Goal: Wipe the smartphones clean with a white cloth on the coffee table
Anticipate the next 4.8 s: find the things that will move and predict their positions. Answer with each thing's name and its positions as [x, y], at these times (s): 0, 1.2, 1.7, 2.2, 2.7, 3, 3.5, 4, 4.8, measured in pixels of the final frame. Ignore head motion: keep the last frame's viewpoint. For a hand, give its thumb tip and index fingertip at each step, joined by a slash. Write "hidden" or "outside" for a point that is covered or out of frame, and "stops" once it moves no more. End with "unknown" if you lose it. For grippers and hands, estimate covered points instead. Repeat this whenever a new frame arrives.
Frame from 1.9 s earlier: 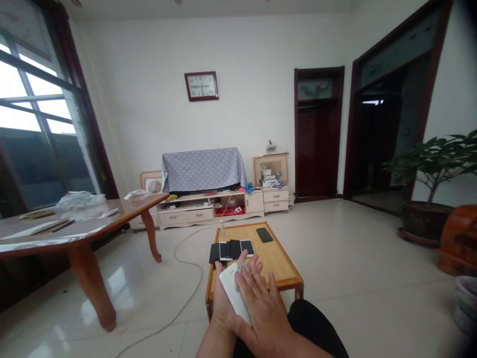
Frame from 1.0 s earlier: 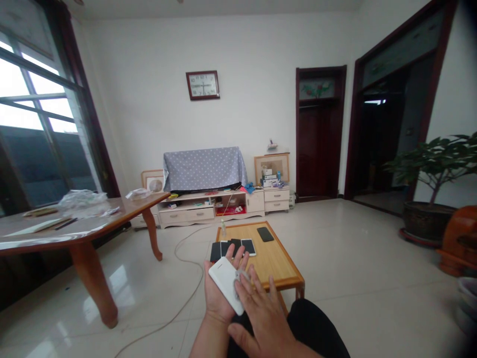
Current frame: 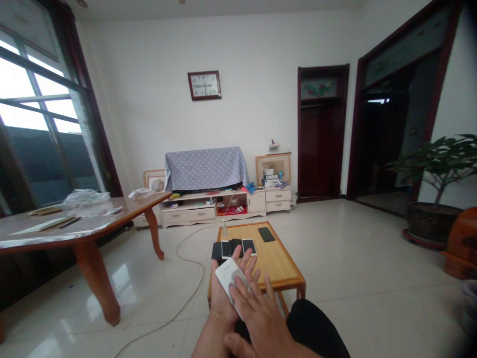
small white cloth: [238, 279] [246, 296] [239, 295] [244, 276] [244, 279] [239, 265] [242, 266] [243, 278] [242, 278]
right hand: [229, 342]/[230, 289] outside/[240, 304] outside/[231, 309] [236, 332]/[237, 286] [235, 332]/[236, 286] [233, 321]/[233, 278] [229, 329]/[231, 283] [239, 334]/[239, 290] [240, 328]/[238, 289]

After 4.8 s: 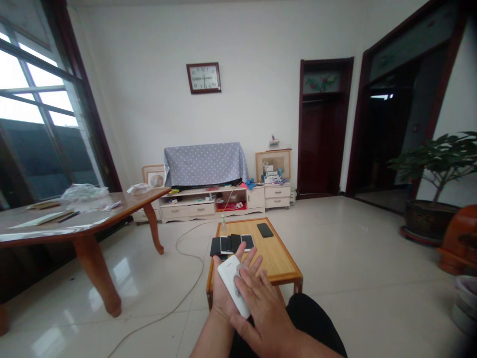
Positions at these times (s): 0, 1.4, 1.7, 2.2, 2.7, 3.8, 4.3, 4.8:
small white smartphone: [234, 284] [229, 276] [230, 276] [232, 277] [233, 283] [229, 273] [237, 294] [240, 289]
small white cloth: [240, 272] [240, 285] [245, 282] [238, 283] [240, 275] [225, 284] [232, 264] [245, 276]
left hand: [218, 258]/[243, 244] [208, 255]/[232, 240] [208, 254]/[232, 239] [211, 255]/[235, 239] [215, 255]/[237, 242] [223, 256]/[244, 245] stops
right hand: [238, 321]/[236, 284] [247, 287]/[246, 289] [250, 283]/[251, 286] [244, 285]/[244, 286] [243, 279]/[242, 281] [235, 275]/[234, 277] [235, 266]/[235, 270] [251, 256]/[248, 263]

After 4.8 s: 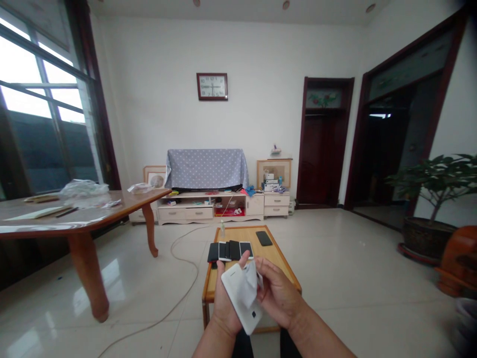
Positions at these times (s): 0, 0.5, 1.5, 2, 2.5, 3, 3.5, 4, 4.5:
small white smartphone: [242, 296] [234, 290] [232, 289] [229, 292] [232, 287] [236, 277] [244, 260] [253, 251] [261, 243]
small white cloth: [249, 282] [238, 284] [236, 305] [241, 292] [245, 283] [249, 276] [257, 269] [263, 264] [267, 252]
left hand: [228, 262]/[248, 253] [223, 262]/[245, 252] [216, 262]/[238, 253] [215, 263]/[236, 252] [216, 263]/[238, 250] [220, 255]/[237, 246] [229, 249]/[242, 246] [244, 244]/[250, 244] unknown
right hand: [256, 263]/[253, 270] [245, 296]/[236, 292] outside/[233, 318] [238, 334]/[236, 299] [245, 317]/[242, 289] [251, 302]/[246, 281] [256, 273]/[250, 264] [262, 253]/[260, 261] [265, 244]/[266, 249]

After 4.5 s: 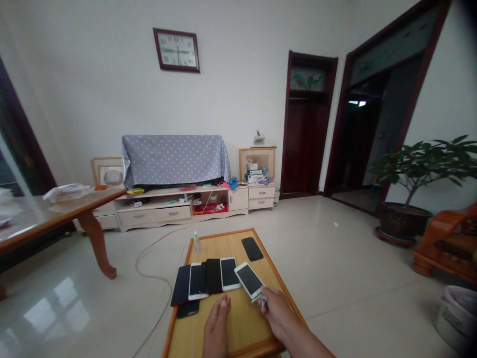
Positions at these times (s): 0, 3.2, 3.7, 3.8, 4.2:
small white smartphone: [250, 281] [252, 248] stops
small white cloth: [262, 298] hidden hidden [239, 286] [233, 281]

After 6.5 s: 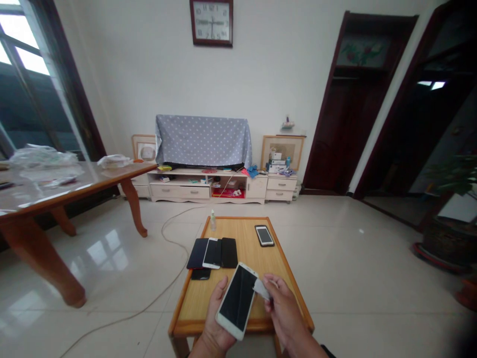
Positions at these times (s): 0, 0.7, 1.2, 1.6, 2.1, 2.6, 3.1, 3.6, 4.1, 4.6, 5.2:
large white smartphone: [238, 300] [225, 298] [220, 303] [220, 301] [228, 299] [241, 286] [243, 283] [244, 285] [245, 288] [248, 285] [247, 279]
small white cloth: [261, 288] [227, 304] [223, 293] [224, 287] [239, 291] [247, 277] [249, 278] [250, 282] [257, 296] [264, 291] [254, 270]
left hand: [232, 279]/[244, 282] [218, 279]/[228, 282] [216, 283]/[224, 284] [216, 283]/[225, 283] [227, 283]/[233, 277] unknown
right hand: [266, 279]/[264, 278] [229, 319]/[221, 306] [225, 305]/[220, 297] [228, 311]/[222, 289] [237, 298]/[239, 287] [248, 278]/[247, 274] [252, 285]/[246, 277] [253, 291]/[247, 280] [260, 296]/[255, 291] [267, 287]/[263, 283] [261, 272]/[255, 272]

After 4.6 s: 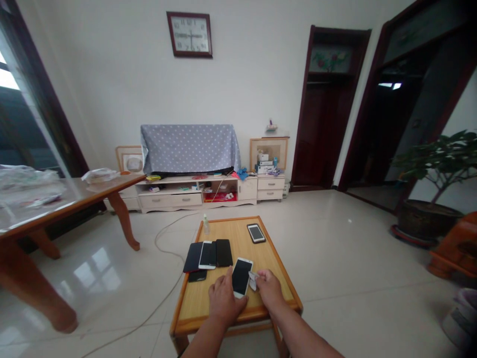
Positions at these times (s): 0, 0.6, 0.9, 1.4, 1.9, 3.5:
large white smartphone: [241, 277] [240, 273] [241, 271] [241, 269] [240, 272] [245, 268]
small white cloth: [255, 280] [246, 264] [246, 263] [247, 263] [247, 263] hidden
left hand: [243, 298]/[230, 269] [243, 293]/[231, 275] [236, 288]/[231, 274] [238, 287]/[230, 272] [234, 288]/[227, 268] [223, 284]/[222, 261]
right hand: [257, 276]/[255, 274] [252, 265]/[247, 265] [241, 281]/[235, 278] [241, 282]/[238, 271] [243, 277]/[242, 267] [227, 285]/[220, 279]

